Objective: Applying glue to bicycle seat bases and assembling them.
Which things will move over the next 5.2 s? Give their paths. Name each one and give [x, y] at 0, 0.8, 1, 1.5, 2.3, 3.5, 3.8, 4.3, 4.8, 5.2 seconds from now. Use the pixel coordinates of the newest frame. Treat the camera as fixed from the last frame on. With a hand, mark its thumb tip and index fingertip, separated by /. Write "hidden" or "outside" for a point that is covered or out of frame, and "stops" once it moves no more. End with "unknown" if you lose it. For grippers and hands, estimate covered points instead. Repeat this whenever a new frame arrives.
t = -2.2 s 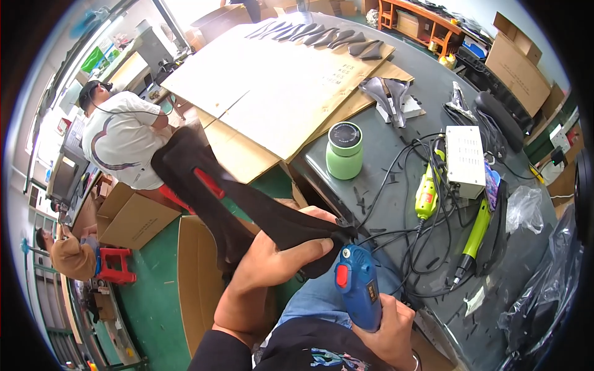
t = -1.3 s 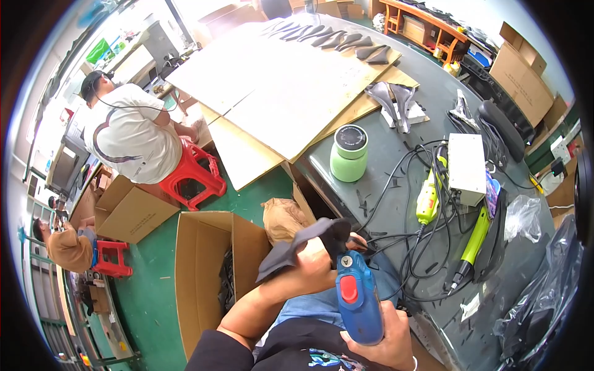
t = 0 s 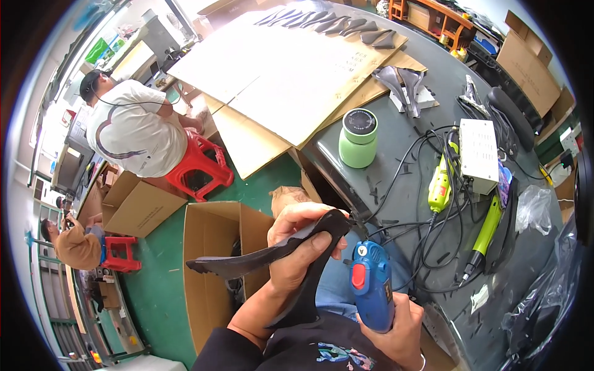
blue electric cutter with red switch: [372, 284] [375, 284] [368, 288] [354, 292] [367, 279] [365, 277] [360, 279] [356, 287] [424, 239] [430, 243]
black bicycle saddle pad: [292, 252] [259, 236] [246, 215] [240, 204] [286, 207] [294, 238] [295, 229] [320, 245] [342, 290] [341, 248]
left hand: [321, 238]/[320, 206] [335, 246]/[346, 231] [323, 241]/[337, 228] [325, 256]/[339, 240] [298, 195]/[295, 161] [331, 232]/[323, 201] [332, 236]/[331, 211] [338, 260]/[351, 235] [360, 296]/[379, 283] [335, 257]/[352, 240]
right hand: [361, 317]/[386, 298] [366, 320]/[388, 300] [366, 322]/[384, 302] [358, 326]/[374, 301] [362, 315]/[381, 292] [357, 316]/[380, 291] [358, 313]/[380, 290] [351, 321]/[374, 299] [384, 288]/[410, 268] [385, 282]/[414, 270]

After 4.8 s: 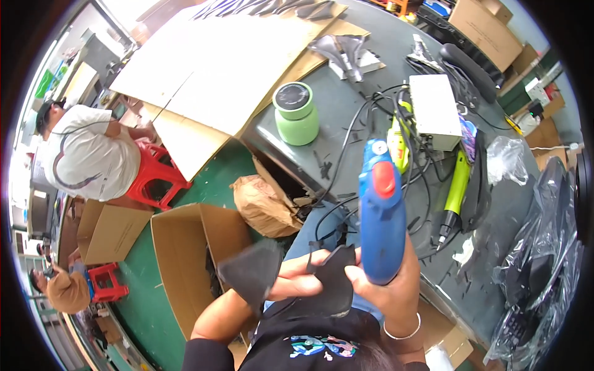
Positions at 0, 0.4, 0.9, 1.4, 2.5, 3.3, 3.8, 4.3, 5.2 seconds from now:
blue electric cutter with red switch: [381, 211] [390, 214] [334, 261] [334, 264] [346, 253] [370, 236] [359, 244] [369, 244] [443, 247]
black bicycle saddle pad: [302, 281] [292, 236] [236, 221] [227, 226] [204, 213] hidden hidden hidden hidden
left hand: [322, 284]/[343, 265] [285, 248]/[303, 224] [230, 245]/[242, 215] [230, 262]/[241, 224] [212, 224]/[214, 218] [249, 219]/[250, 216] outside outside [458, 197]/[444, 192]
right hand: [346, 272]/[372, 245] [346, 265]/[378, 246] [326, 301]/[349, 273] [328, 300]/[351, 276] [332, 289]/[355, 267] [347, 272]/[368, 256] [336, 281]/[364, 266] [350, 282]/[375, 262] [414, 265]/[431, 263]

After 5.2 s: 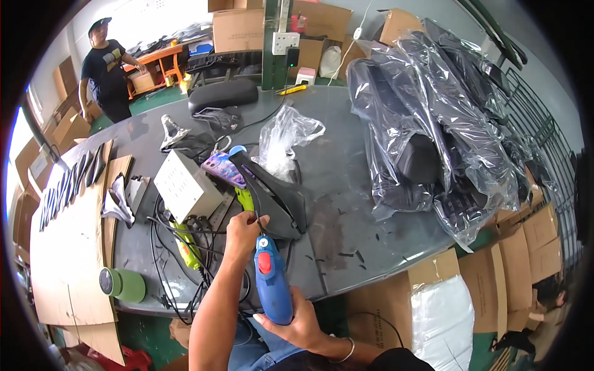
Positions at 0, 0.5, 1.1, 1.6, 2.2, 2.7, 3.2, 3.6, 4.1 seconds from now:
blue electric cutter with red switch: [272, 280] [289, 255] [222, 286] [222, 283] [218, 346] [213, 353] [196, 298] [203, 282] [209, 285]
black bicycle saddle pad: [276, 197] [203, 255] [206, 343] [186, 339] [138, 333] [140, 336] [197, 366] [184, 361] [176, 366]
left hand: [266, 219]/[256, 226] [223, 286]/[217, 271] [200, 355]/[174, 321] [170, 348]/[164, 329] [154, 370]/[147, 337] outside/[152, 344] [193, 358]/[195, 349] outside/[257, 370] [185, 358]/[203, 339]
right hand: [256, 317]/[278, 297] [257, 298]/[277, 280] [234, 328]/[238, 299] [231, 332]/[240, 298] outside/[235, 349] outside/[229, 356] [209, 349]/[211, 315] [206, 340]/[208, 315] [209, 342]/[214, 319]

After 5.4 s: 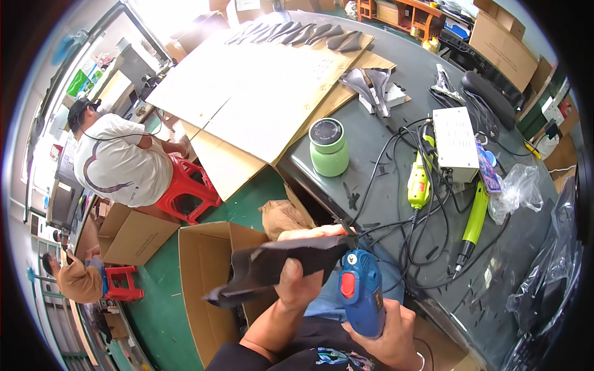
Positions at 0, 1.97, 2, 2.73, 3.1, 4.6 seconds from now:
blue electric cutter with red switch: [362, 292] [357, 291] [356, 291] [346, 300] [354, 303] [356, 286]
black bicycle saddle pad: [278, 264] [250, 257] [248, 255] [278, 235] [301, 258] [268, 271]
left hand: [288, 270]/[318, 231] [316, 254]/[315, 225] [317, 254]/[319, 225] [339, 258]/[343, 244] [354, 273]/[358, 261] [307, 247]/[304, 222]
right hand: [345, 327]/[378, 298] [350, 326]/[373, 301] [350, 325]/[373, 301] [342, 335]/[363, 309] [337, 342]/[363, 315] [350, 320]/[374, 300]

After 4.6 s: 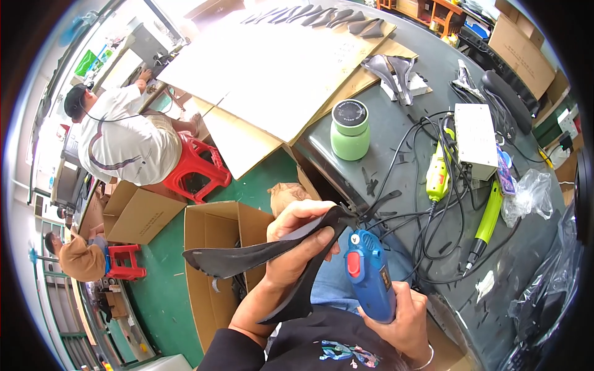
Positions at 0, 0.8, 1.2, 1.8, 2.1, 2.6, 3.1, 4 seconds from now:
blue electric cutter with red switch: [370, 275] [368, 282] [358, 284] [357, 281] [362, 277] [363, 276] [360, 274] [356, 284]
black bicycle saddle pad: [283, 255] [239, 201] [240, 191] [271, 205] [281, 213] [283, 229] [289, 238] [317, 239]
left hand: [326, 231]/[325, 204] [325, 240]/[334, 225] [325, 250]/[336, 235] [321, 240]/[337, 205] [275, 198]/[270, 170] [300, 224]/[286, 196] [313, 235]/[305, 204] [333, 255]/[344, 231]
right hand: [362, 311]/[389, 292] [370, 318]/[386, 293] [366, 319]/[379, 295] [354, 315]/[376, 295] [358, 310]/[382, 292] [353, 314]/[379, 294] [354, 309]/[378, 289] [357, 318]/[375, 297]

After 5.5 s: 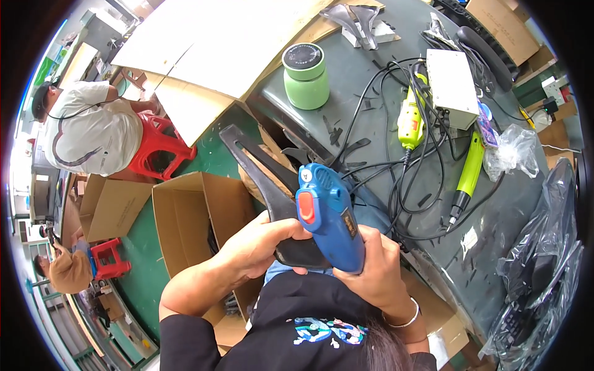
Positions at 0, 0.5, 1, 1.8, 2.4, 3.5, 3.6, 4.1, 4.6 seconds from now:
blue electric cutter with red switch: [329, 218] [365, 198] [348, 206] [361, 200] [382, 181] [339, 236] [339, 238] [333, 240] [328, 246]
black bicycle saddle pad: [277, 199] [287, 211] [284, 213] [284, 213] [282, 217] [211, 188] [205, 186] [202, 175] [198, 173]
left hand: [307, 224]/[317, 223] [302, 232]/[319, 227] [305, 233]/[319, 231] [295, 228]/[309, 222] [292, 233]/[309, 218] [233, 233]/[244, 182] [242, 229]/[262, 180] [207, 202]/[242, 167] [239, 214]/[261, 182]
right hand: [336, 259]/[353, 230] [346, 252]/[363, 226] [340, 256]/[357, 229] [344, 255]/[365, 227] [352, 242]/[374, 219] [323, 279]/[357, 249] [324, 280]/[358, 251] [330, 277]/[357, 251] [330, 278]/[352, 253]

